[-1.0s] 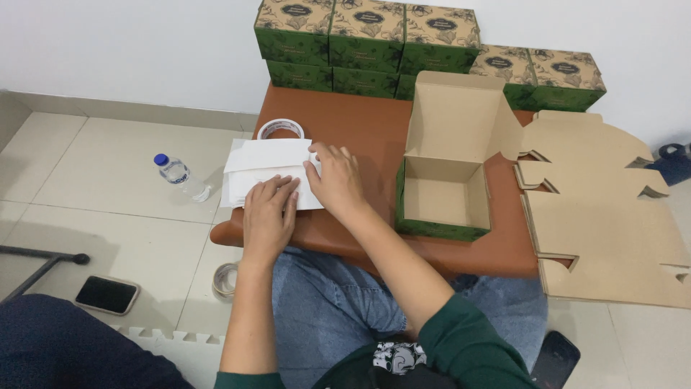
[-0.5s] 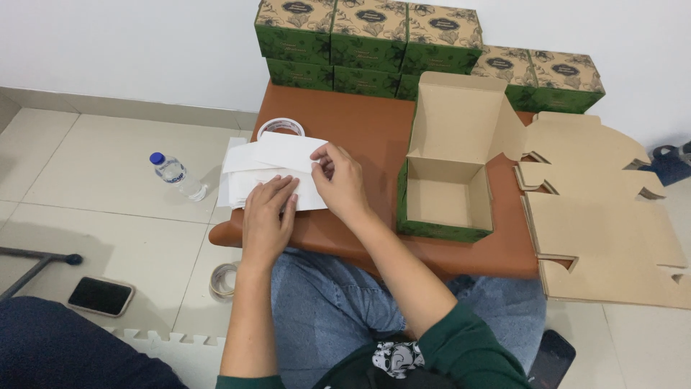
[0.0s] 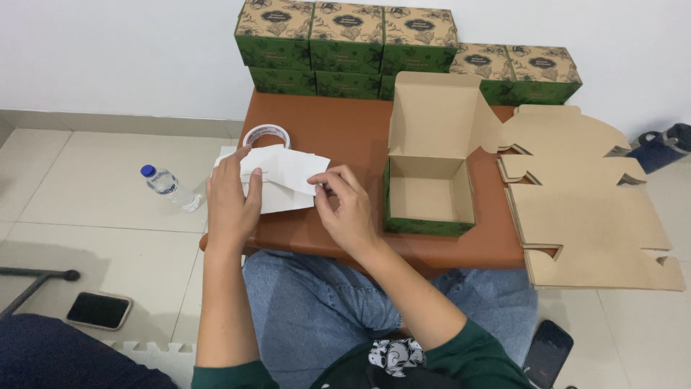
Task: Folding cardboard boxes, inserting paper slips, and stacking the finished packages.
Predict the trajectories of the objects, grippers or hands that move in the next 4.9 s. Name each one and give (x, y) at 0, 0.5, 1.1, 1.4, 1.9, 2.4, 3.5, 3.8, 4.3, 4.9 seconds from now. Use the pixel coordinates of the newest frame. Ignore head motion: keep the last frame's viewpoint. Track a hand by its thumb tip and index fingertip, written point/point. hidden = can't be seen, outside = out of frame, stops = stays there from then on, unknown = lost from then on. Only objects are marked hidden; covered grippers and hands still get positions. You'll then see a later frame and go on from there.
white paper slip: (292, 170) (381, 179) (432, 196) (427, 200) (429, 202) (429, 202) (429, 202) (429, 202) hidden hidden
left hand: (256, 173)/(250, 148) (345, 184)/(346, 185) (391, 184)/(399, 189) (393, 182)/(402, 180) (418, 132)/(415, 129) (398, 134)/(397, 117) (405, 183)/(404, 170) (407, 199)/(406, 182) (398, 213)/(403, 202) (399, 213)/(402, 210)
right hand: (320, 188)/(309, 183) (426, 194)/(421, 186) (452, 186)/(454, 195) (451, 188)/(452, 193) (488, 142)/(490, 140) (501, 134)/(502, 126) (507, 187)/(500, 175) (488, 203)/(493, 183) (478, 215)/(479, 204) (479, 221)/(478, 213)

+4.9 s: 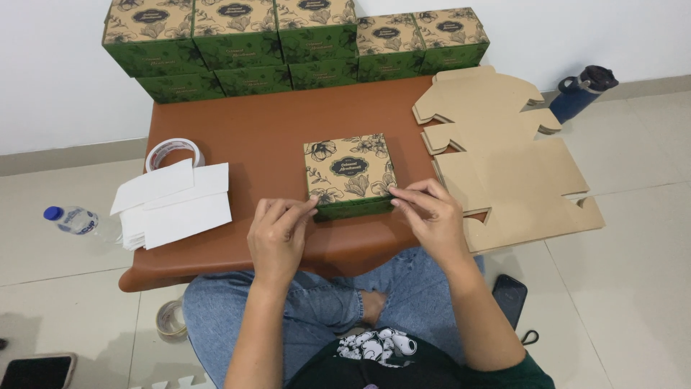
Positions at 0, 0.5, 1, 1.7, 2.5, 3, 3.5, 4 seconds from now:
green and tan floral cardboard box: (350, 177) (352, 178) (352, 178) (414, 41) (390, 1) outside (395, 18) (395, 18)
left hand: (313, 207)/(315, 204) (304, 210)/(316, 207) (312, 214)/(315, 201) (378, 68)/(380, 51) (364, 18)/(368, 2) (361, 18)/outside (346, 164)/(339, 134) (343, 223)/(338, 194)
right hand: (395, 199)/(391, 192) (406, 201)/(393, 197) (400, 204)/(392, 196) (462, 62)/(460, 47) (431, 17)/(429, 0) (430, 18)/outside (376, 144)/(372, 112) (347, 231)/(344, 198)

